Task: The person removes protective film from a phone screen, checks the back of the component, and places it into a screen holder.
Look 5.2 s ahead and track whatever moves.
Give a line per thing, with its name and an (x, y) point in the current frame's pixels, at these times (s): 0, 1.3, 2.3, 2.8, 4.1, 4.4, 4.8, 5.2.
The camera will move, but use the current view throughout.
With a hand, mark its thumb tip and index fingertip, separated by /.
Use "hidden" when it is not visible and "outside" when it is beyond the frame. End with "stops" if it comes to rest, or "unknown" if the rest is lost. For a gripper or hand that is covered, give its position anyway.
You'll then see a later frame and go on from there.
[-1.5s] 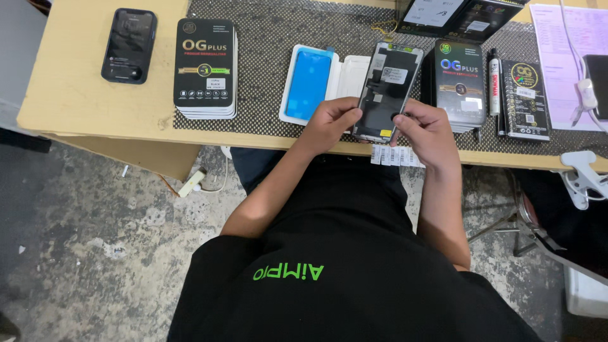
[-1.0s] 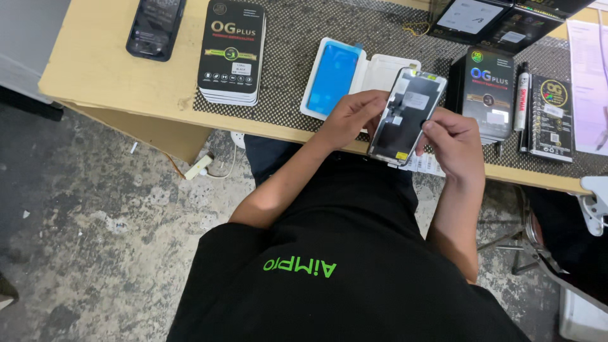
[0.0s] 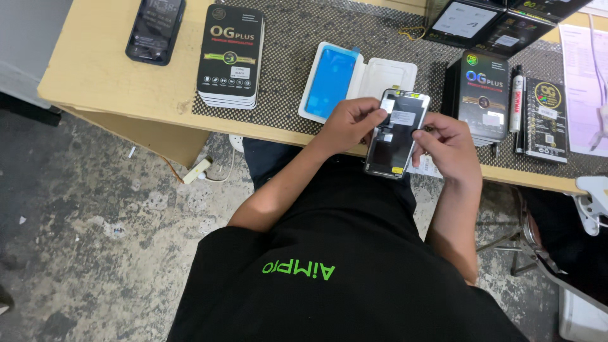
phone screen assembly: (396, 134) (388, 149) (391, 149) (422, 120) (423, 100) (420, 99) (404, 108) (396, 99)
left hand: (383, 109)/(389, 117) (377, 105)/(398, 99) (377, 106)/(392, 90) (385, 132)/(402, 115) (391, 124)/(397, 94) (391, 120)/(399, 98) (393, 130)/(398, 100) (391, 117)/(380, 65)
right hand: (417, 133)/(412, 128) (416, 120)/(411, 109) (419, 119)/(414, 107) (463, 106)/(471, 90) (420, 114)/(434, 84) (421, 113)/(434, 83) (417, 121)/(422, 95) (456, 149)/(448, 128)

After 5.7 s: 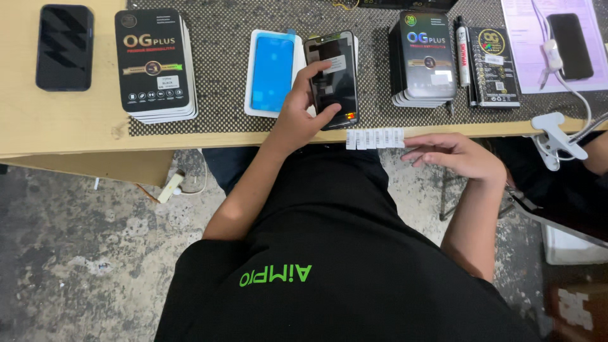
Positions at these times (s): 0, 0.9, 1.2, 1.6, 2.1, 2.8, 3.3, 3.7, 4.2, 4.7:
phone screen assembly: (333, 81) (331, 87) (329, 93) (329, 93) (332, 94) (335, 93) (339, 97) (339, 99) (333, 99) (333, 100)
small white label sticker: (400, 139) (366, 104) (338, 95) (334, 95) (334, 93) (341, 92) (343, 94) hidden hidden hidden
left hand: (339, 105)/(330, 66) (332, 102)/(305, 46) (322, 92)/(302, 47) (315, 92)/(307, 49) (320, 103)/(308, 51) (325, 105)/(311, 51) (325, 111)/(318, 53) (323, 112)/(315, 56) stops
right hand: (423, 159)/(403, 144) (368, 117)/(366, 105) (335, 96)/(336, 89) (331, 94)/(332, 83) (331, 94)/(331, 85) (337, 93)/(346, 72) (338, 87)/(370, 38) (341, 92)/(376, 35) (455, 97)/(452, 110) (444, 108)/(452, 107)

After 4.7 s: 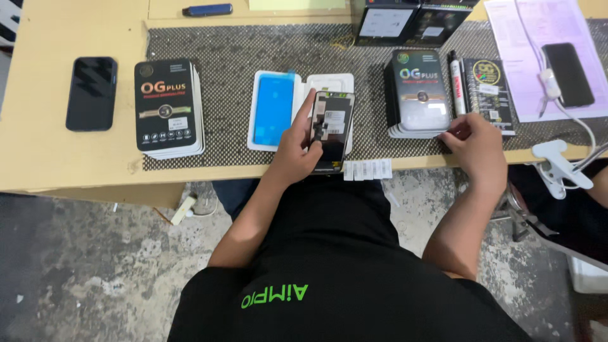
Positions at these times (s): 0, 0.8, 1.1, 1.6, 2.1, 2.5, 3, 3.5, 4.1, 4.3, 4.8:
phone screen assembly: (331, 131) (317, 129) (318, 129) (322, 130) (323, 130) (324, 131) (324, 131) (323, 131) (318, 127) stops
black ballpoint pen: (454, 133) (466, 139) (386, 143) (383, 138) (383, 140) (383, 140) (384, 140) (382, 142) (511, 100) (493, 113) (457, 105)
left hand: (319, 138)/(315, 91) (306, 134)/(295, 88) (304, 142)/(295, 88) (321, 138)/(306, 93) (323, 139)/(306, 93) (323, 139)/(306, 94) (324, 139)/(307, 94) (322, 137)/(305, 94) (310, 134)/(294, 90) stops
right hand: (443, 134)/(451, 132) (442, 142)/(451, 133) (339, 149)/(339, 143) (331, 137)/(340, 136) (333, 135)/(341, 136) (333, 133)/(342, 136) (334, 134)/(342, 138) (340, 130)/(346, 141) (463, 116)/(478, 112) (457, 129)/(467, 130) (457, 117)/(473, 105)

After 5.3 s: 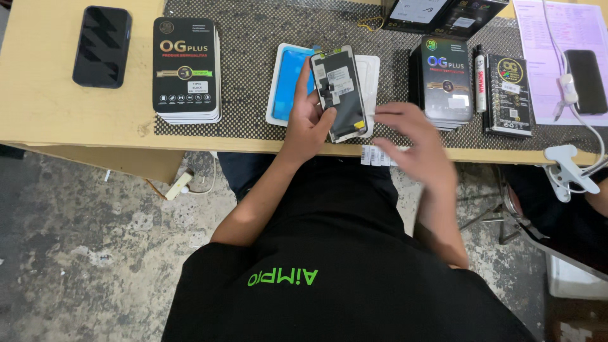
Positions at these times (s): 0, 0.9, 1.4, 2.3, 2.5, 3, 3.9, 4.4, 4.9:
phone screen assembly: (339, 94) (380, 70) (352, 75) (353, 88) stops
left hand: (333, 105)/(307, 60) (351, 103)/(345, 67) (335, 91)/(343, 75) (344, 93)/(350, 78) (342, 91)/(346, 71) (340, 96)/(340, 76) (347, 127)/(345, 102) (352, 139)/(355, 104) (351, 133)/(352, 103)
right hand: (374, 139)/(369, 117) (393, 105)/(383, 92) (372, 129)/(377, 101) (360, 134)/(364, 104) (362, 132)/(362, 110) (361, 131)/(362, 110) (363, 130)/(360, 121) stops

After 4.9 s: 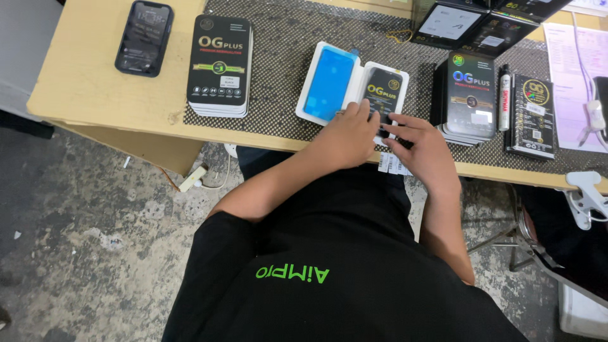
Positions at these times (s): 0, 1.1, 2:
left hand: (372, 143)/(375, 114) (327, 105)/(328, 92) (317, 104)/(329, 94)
right hand: (386, 142)/(383, 128) (397, 87)/(377, 73) (392, 86)/(375, 74)

